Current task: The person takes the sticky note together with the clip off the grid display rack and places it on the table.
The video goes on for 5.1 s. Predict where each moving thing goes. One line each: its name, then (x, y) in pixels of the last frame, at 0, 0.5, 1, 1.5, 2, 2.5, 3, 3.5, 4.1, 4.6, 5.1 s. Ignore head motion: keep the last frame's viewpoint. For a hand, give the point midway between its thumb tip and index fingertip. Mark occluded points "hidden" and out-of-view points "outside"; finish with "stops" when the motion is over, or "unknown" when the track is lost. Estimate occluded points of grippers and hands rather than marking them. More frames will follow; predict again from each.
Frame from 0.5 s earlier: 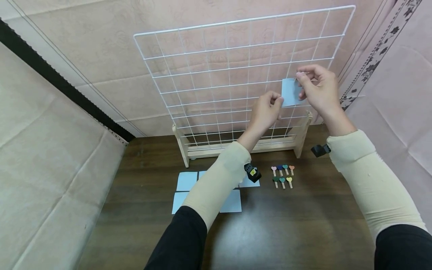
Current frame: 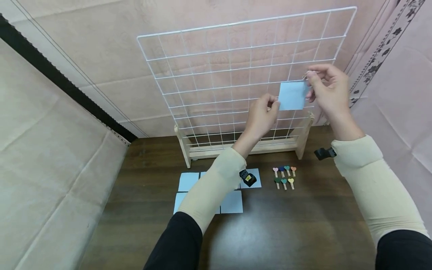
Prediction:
light blue sticky note: (293, 96) (288, 104) (278, 117) (276, 128) (273, 133) (269, 140) (266, 150) (260, 161) (256, 178) (255, 190) (254, 197)
small wooden clip with white heart: (307, 76) (315, 81) (314, 91) (311, 108) (308, 121) (309, 131) (305, 150) (301, 165) (299, 177) (296, 181) (295, 181)
left hand: (278, 101) (271, 111) (263, 123) (261, 133) (258, 138) (255, 145) (253, 155) (248, 166) (245, 180) (246, 192) (245, 196)
right hand: (306, 70) (315, 75) (314, 86) (310, 104) (306, 117) (306, 127) (302, 146) (299, 161) (295, 173) (293, 179) (292, 180)

